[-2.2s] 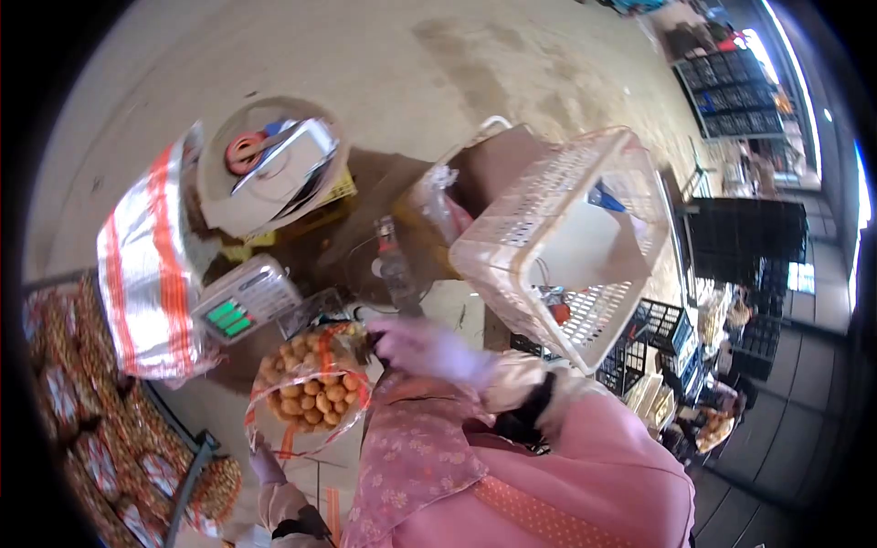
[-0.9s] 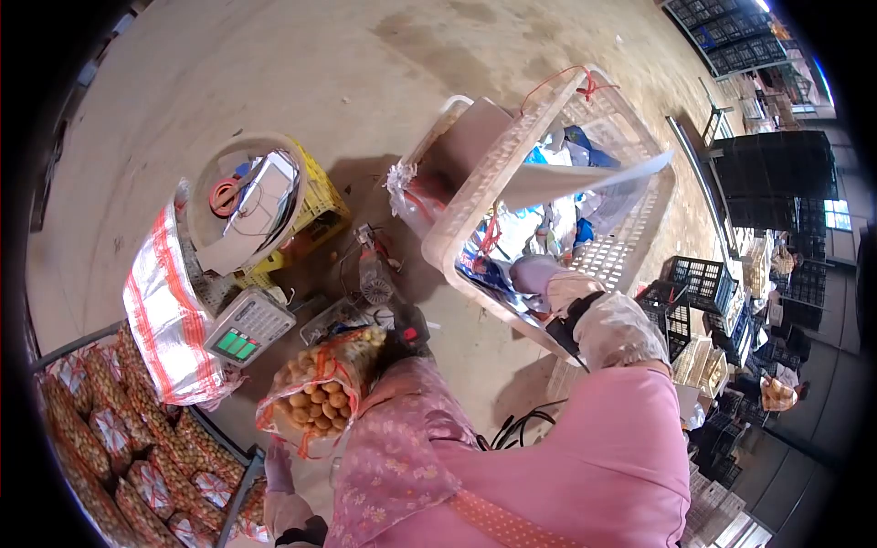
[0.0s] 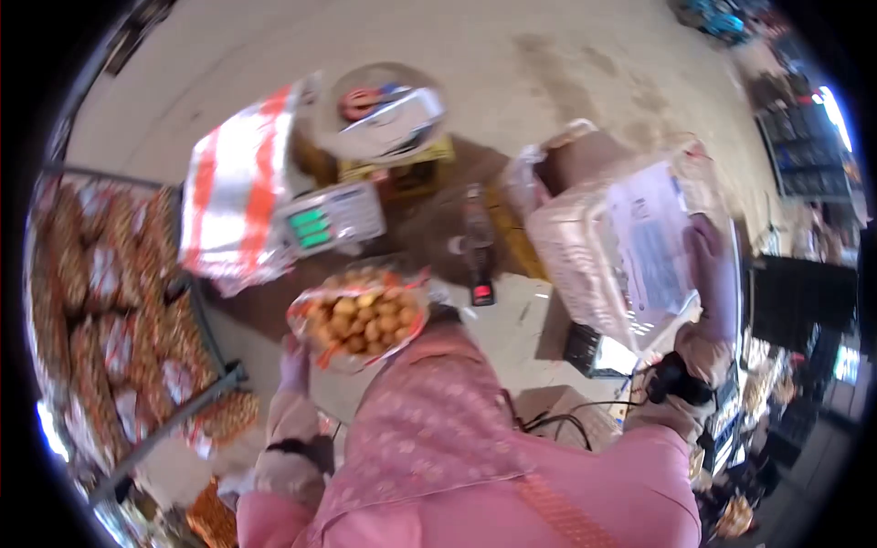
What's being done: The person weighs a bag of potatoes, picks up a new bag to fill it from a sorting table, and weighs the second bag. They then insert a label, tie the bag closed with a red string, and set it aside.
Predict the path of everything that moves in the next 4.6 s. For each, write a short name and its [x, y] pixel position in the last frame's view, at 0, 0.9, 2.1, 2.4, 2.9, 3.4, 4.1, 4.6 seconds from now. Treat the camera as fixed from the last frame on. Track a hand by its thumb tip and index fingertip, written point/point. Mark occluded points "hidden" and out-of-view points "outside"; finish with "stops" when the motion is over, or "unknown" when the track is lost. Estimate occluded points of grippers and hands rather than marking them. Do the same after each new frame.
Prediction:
clear bag of potatoes with orange stripes and red ties: [359, 315] [339, 317] [328, 317] [313, 315] [328, 307] [340, 308] [327, 318] [347, 310]
white printed paper label: [650, 240] [344, 320] [354, 316] stops
left hand: [304, 337]/[304, 332] [291, 339]/[275, 325] [302, 342]/[307, 345] [319, 355]/[315, 349] [310, 324]/[305, 295] [357, 335]/[362, 334] [328, 311]/[336, 309] [295, 324]/[298, 331]
right hand: [689, 228]/[683, 223] [343, 292]/[344, 287] [397, 337]/[412, 326] [341, 282]/[338, 298] [334, 322]/[333, 315] [350, 311]/[348, 318] [332, 335]/[329, 327] [398, 278]/[397, 293]

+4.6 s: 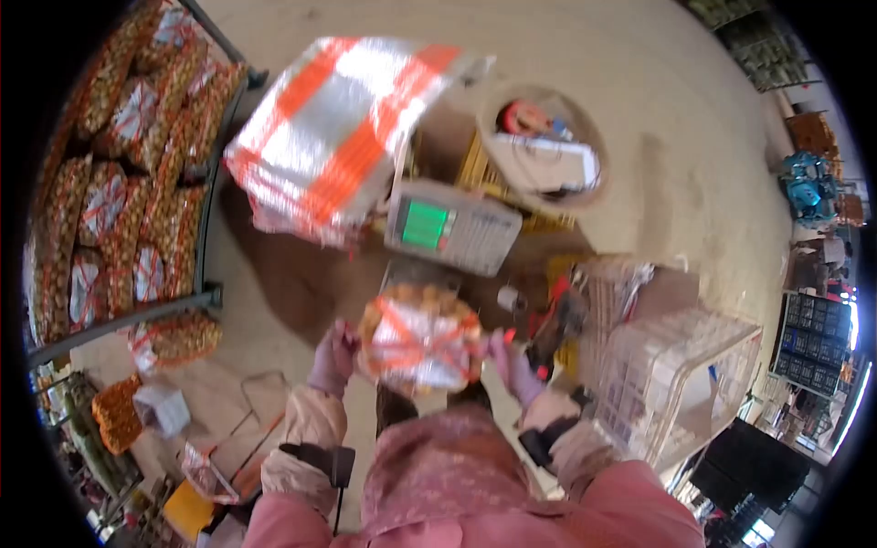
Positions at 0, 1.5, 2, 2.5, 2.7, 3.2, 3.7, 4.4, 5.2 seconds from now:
clear bag of potatoes with orange stripes and red ties: [419, 338] [423, 336] [422, 332] [426, 341] [426, 331] [419, 324] [411, 362] [260, 346] [167, 345]
white printed paper label: [418, 344] [418, 344] [418, 344] [418, 344] [418, 344] [411, 345] [393, 409] [213, 373] [145, 350]
left hand: [345, 321]/[346, 330] [406, 366]/[412, 351] [423, 367]/[428, 356] [365, 328]/[376, 338] [383, 349]/[385, 340] [402, 365]/[400, 366] [371, 424]/[373, 417] [207, 401]/[208, 392] [212, 435]/[218, 431]
right hand: [492, 334]/[479, 345] [424, 353]/[419, 349] [416, 374]/[415, 335] [479, 359]/[473, 354] [447, 367]/[449, 342] [429, 359]/[440, 353] [395, 423]/[402, 409] [221, 396]/[224, 378] [232, 274]/[238, 271]

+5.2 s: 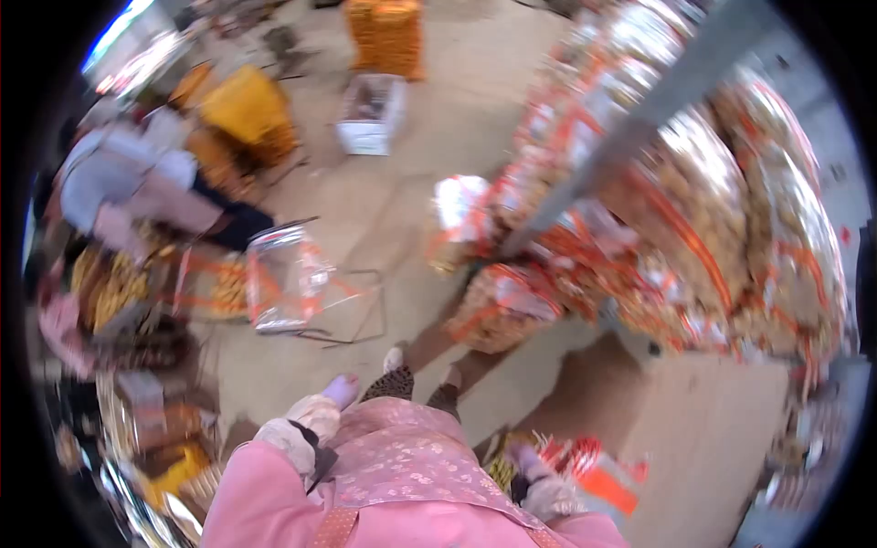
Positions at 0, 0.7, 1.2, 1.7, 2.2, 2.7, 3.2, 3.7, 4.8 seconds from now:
left hand: [356, 379]/[358, 382] [242, 477]/[248, 479] [200, 444]/[205, 444] [155, 420]/[157, 420] [96, 349]/[97, 345] [111, 308]/[112, 298] [105, 316]/[109, 311] [109, 303]/[107, 294] [98, 316]/[100, 313]
right hand: [510, 442]/[510, 444] [315, 337]/[314, 335] [173, 306]/[178, 305] [128, 281]/[132, 283] [109, 261]/[112, 257] [118, 295]/[118, 286] [117, 259]/[122, 259] [116, 287]/[116, 275] [76, 261]/[73, 257]

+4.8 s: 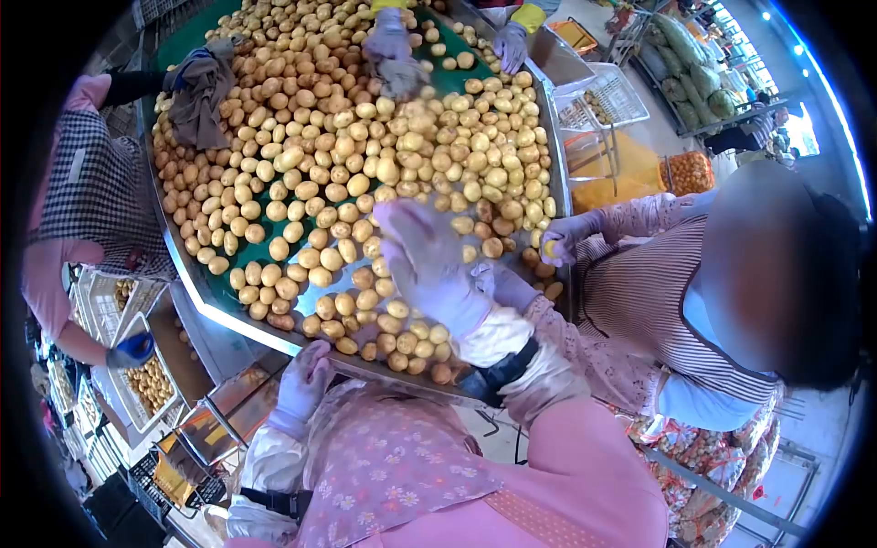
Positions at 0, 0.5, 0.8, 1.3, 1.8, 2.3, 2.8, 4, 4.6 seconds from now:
yellow potato: [392, 233] [288, 268] [624, 116] hidden hidden hidden hidden hidden hidden
left hand: [324, 360]/[323, 344] [279, 384]/[281, 370] [267, 381]/[269, 368] [293, 321]/[293, 300] [370, 373]/[374, 359] [318, 335]/[316, 318] [312, 352]/[312, 338] [287, 357]/[288, 342] [334, 335]/[334, 305]
right hand: [390, 234]/[384, 207] [294, 298]/[284, 269] [582, 129]/[591, 124] [359, 317]/[358, 290] [425, 293]/[431, 288] [412, 211]/[413, 205] [437, 228]/[438, 203] [547, 149]/[578, 145] [449, 319]/[461, 302]

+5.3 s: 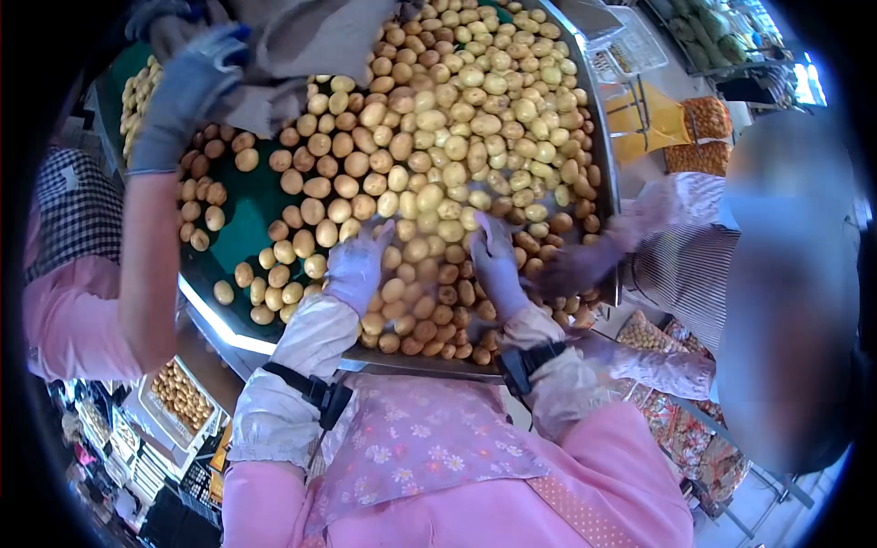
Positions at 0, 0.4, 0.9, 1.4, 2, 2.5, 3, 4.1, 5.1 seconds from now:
yellow potato: hidden hidden hidden hidden hidden [526, 195] [681, 81] hidden hidden
left hand: [366, 248]/[386, 220] [429, 309]/[433, 266] [398, 229]/[399, 205] [397, 339]/[411, 314] [354, 339]/[355, 310] [366, 290]/[369, 267] [437, 267]/[449, 229] [416, 344]/[426, 321] [420, 282]/[432, 247]
right hand: [473, 235]/[478, 213] [443, 268]/[439, 251] [479, 171]/[503, 144] [484, 339]/[483, 315] [472, 256]/[471, 238] [517, 190]/[527, 187] [655, 77]/[678, 80] [437, 202]/[434, 190] [518, 194]/[524, 184]

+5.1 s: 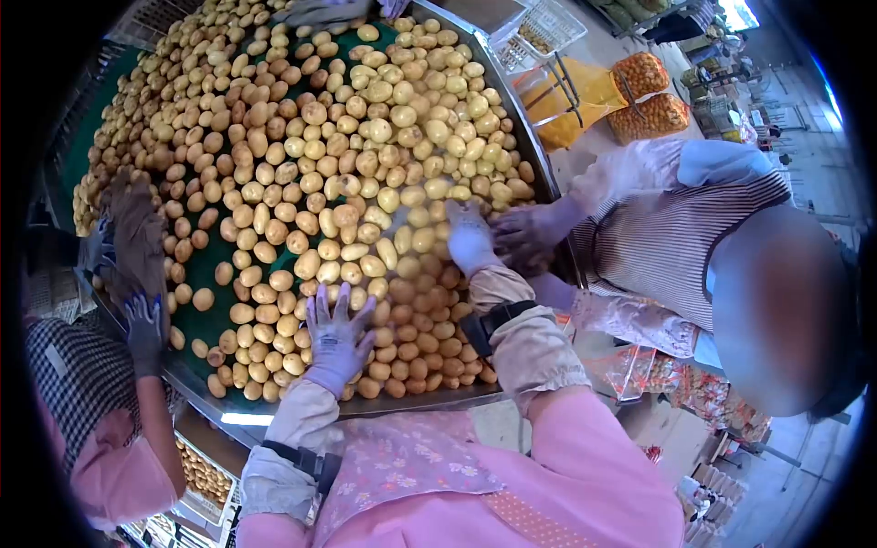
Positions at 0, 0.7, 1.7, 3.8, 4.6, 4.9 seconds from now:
pale round potato: hidden hidden hidden [266, 410] [286, 451] [294, 433]
left hand: [372, 332]/[373, 295] [461, 190]/[463, 183] [369, 259]/[364, 228] [297, 408]/[245, 376] [302, 440]/[261, 425] [308, 423]/[270, 407]
right hand: [450, 217]/[454, 204] [434, 273]/[437, 271] [504, 144]/[478, 148] [311, 292]/[295, 279] [289, 438]/[282, 427] [293, 416]/[291, 405]

